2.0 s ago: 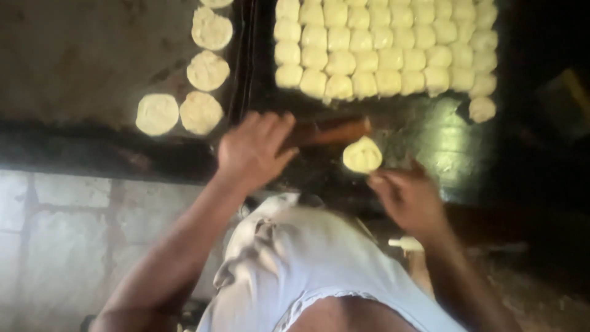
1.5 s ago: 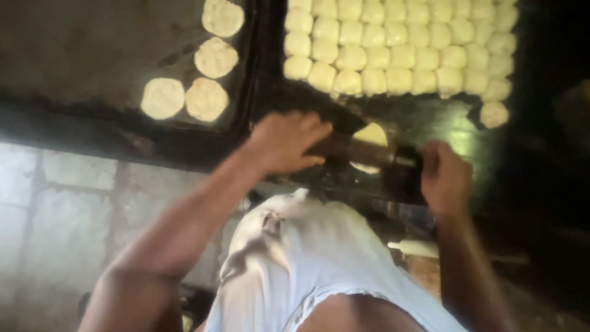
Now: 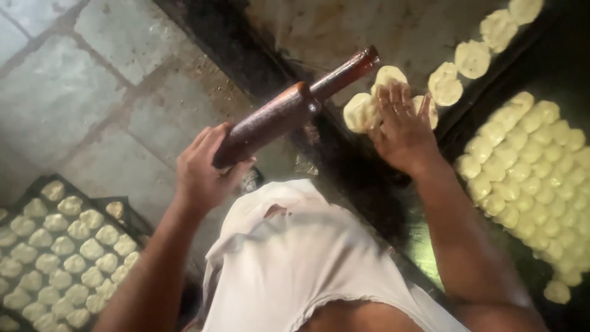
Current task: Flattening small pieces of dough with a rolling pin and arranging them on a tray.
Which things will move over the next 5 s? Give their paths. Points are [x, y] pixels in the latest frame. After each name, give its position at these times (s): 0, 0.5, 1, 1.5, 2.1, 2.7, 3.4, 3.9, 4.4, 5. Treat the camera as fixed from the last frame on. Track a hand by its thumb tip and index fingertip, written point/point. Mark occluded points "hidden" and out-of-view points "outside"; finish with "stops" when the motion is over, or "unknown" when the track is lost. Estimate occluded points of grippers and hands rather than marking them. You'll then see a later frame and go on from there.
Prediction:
dark wooden rolling pin: [272, 122] [313, 121] [399, 130] [509, 170] [545, 235] [474, 266] [274, 127] [284, 119] [389, 142] [533, 213]
small dough piece: [557, 291] [557, 291] [573, 276] [503, 243] [534, 255] [487, 248] [399, 52] stops
small dough piece: [479, 187] [479, 187] [479, 187] [479, 187] [479, 187] [479, 187] hidden hidden [489, 179] [503, 265]
left hand: [251, 159]/[232, 125] [287, 157]/[274, 123] [371, 166]/[368, 131] [463, 186]/[480, 154] [545, 229]/[540, 207] [435, 245]/[468, 228] [254, 165]/[235, 134] [261, 154]/[244, 121] [353, 172]/[348, 136] [483, 218]/[508, 187]
right hand: [381, 121]/[392, 83] [499, 91]/[477, 85] outside [503, 266]/[531, 251] outside [517, 262]/[529, 257] [437, 72]/[430, 59] [462, 79]/[459, 65] [502, 201]/[511, 190] [484, 287]/[508, 269]

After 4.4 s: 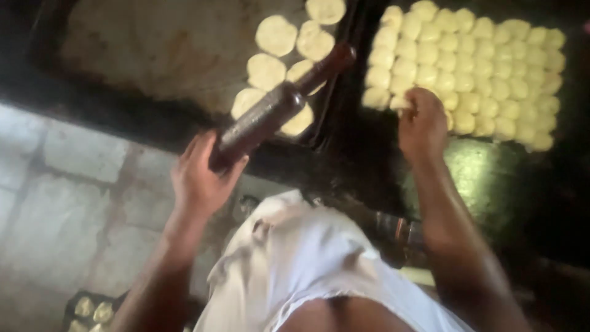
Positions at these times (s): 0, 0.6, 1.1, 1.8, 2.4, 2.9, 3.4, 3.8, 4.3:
dark wooden rolling pin: [261, 122] [421, 118] [456, 138] [338, 188] [197, 193] [183, 179] [251, 158] [365, 132] [459, 183]
small dough piece: [402, 103] [449, 174] [458, 168] [414, 184] outside [291, 6] stops
small dough piece: [375, 98] [375, 98] [375, 98] [375, 98] [375, 98] [375, 98] [431, 128] [443, 191] [443, 191]
left hand: [245, 162]/[218, 135] [381, 145]/[381, 108] [434, 134]/[426, 111] [302, 208]/[308, 169] [178, 221]/[158, 194] [164, 210]/[140, 185] [225, 185]/[206, 156] [325, 159]/[318, 126] [439, 178]/[440, 152]
right hand: [412, 118]/[413, 104] [437, 203]/[450, 175] [526, 141]/[520, 145] [431, 179]/[434, 182] [272, 7]/outside outside [413, 134]/[419, 125] [430, 215]/[445, 194] [528, 202]/[525, 204]

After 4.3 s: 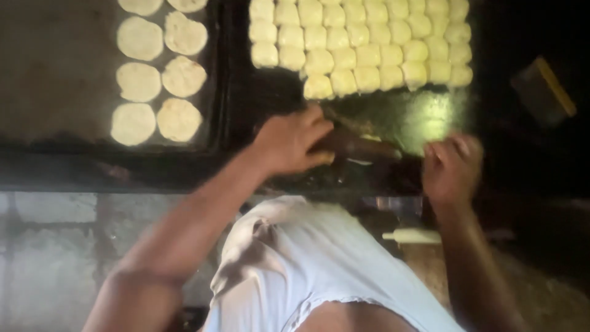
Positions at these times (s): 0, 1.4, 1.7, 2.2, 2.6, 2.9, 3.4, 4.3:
dark wooden rolling pin: [352, 147] [81, 255] [67, 262] [65, 230] [160, 179] [227, 145] [353, 162] [203, 223]
small dough piece: [362, 152] outside outside stops
small dough piece: [318, 88] [318, 88] [318, 88] [318, 88] [367, 120] [367, 151] [367, 151] [332, 164]
left hand: [327, 148]/[324, 118] [73, 287]/[39, 268] [63, 292]/[29, 276] [58, 264]/[14, 246] [139, 213]/[103, 185] [201, 179]/[173, 145] [319, 165]/[319, 127] [175, 245]/[163, 209]
right hand: [427, 145]/[427, 147] outside outside [246, 33]/[256, 20] [352, 131]/[355, 123] [362, 175]/[369, 142] [431, 156]/[432, 157] [346, 167]/[346, 159]

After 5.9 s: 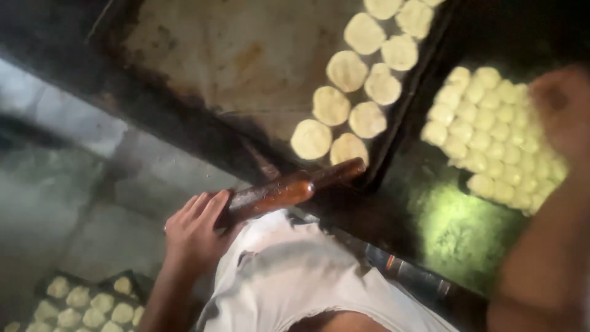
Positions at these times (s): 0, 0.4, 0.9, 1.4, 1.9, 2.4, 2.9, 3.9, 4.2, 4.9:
dark wooden rolling pin: [267, 197] [361, 206] [469, 203] [495, 215] [447, 269] [315, 243] [239, 253] [402, 213] [485, 211] [484, 252]
small dough piece: [481, 185] [517, 215] [486, 252] [505, 246] [470, 241] [362, 174] [270, 120] stops
small dough piece: [502, 193] [502, 193] [502, 193] [502, 193] [502, 193] [502, 193] [512, 207] [534, 242] [494, 252] [523, 257]
left hand: [243, 222]/[228, 192] [326, 219]/[329, 187] [439, 212]/[445, 179] [491, 215]/[487, 183] [411, 259]/[435, 236] [273, 262]/[267, 226] [214, 281]/[194, 253] [367, 237]/[369, 203] [443, 231]/[449, 198] [478, 258]/[488, 223]

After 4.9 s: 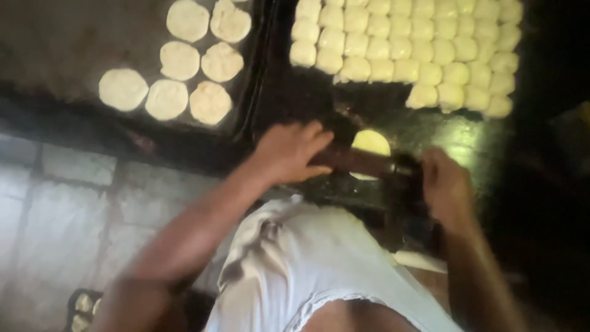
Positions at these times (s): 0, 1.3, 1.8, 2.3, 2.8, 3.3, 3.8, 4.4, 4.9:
dark wooden rolling pin: [348, 160] [60, 250] [74, 237] [75, 230] [138, 189] [259, 137] [363, 138] [312, 196] [84, 244]
small dough piece: [370, 152] [370, 152] [120, 76] [101, 67] stops
small dough piece: [423, 96] [423, 96] [423, 96] [423, 96] [409, 111] [365, 155] [369, 152] [353, 158] [198, 168]
left hand: [326, 169]/[331, 130] [61, 282]/[23, 263] [64, 266]/[35, 242] [66, 260]/[35, 238] [120, 218]/[89, 188] [234, 168]/[213, 131] [337, 140]/[337, 106] [276, 201]/[294, 168] [68, 274]/[37, 241]
right hand: [430, 154]/[429, 152] [58, 95]/[40, 82] [76, 77]/[79, 66] [51, 75]/[35, 73] [378, 131]/[385, 112] [346, 177]/[356, 144] [444, 132]/[445, 135] [373, 154]/[371, 137] [194, 141]/[199, 135]

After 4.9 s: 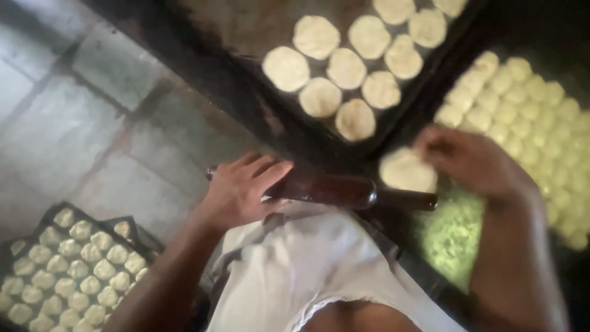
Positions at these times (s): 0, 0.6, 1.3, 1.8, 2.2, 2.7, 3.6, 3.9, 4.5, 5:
dark wooden rolling pin: [323, 188] [254, 181] [310, 162] [431, 177] [478, 203] [487, 236] [322, 193] [260, 193] [269, 185] [353, 180]
small dough piece: [407, 172] [356, 22] [352, 11] stops
small dough piece: hidden hidden hidden [499, 244] [494, 246] [512, 244] [397, 113] outside outside outside
small dough piece: [573, 226] [573, 226] [573, 226] [573, 226] [573, 226] [573, 226] [573, 226] [570, 227] [564, 230] [560, 232]
left hand: [285, 203]/[289, 166] [226, 203]/[219, 169] [283, 182]/[277, 147] [395, 191]/[404, 156] [459, 214]/[474, 181] [488, 228]/[491, 197] [279, 206]/[286, 168] [230, 213]/[226, 178] [236, 202]/[236, 170] [319, 193]/[328, 158]
right hand: [425, 152]/[422, 147] [352, 35]/[361, 8] [503, 197]/[511, 185] [510, 258]/[532, 236] [481, 273]/[494, 251] [552, 266]/[549, 266] [423, 108]/[427, 95] outside unknown

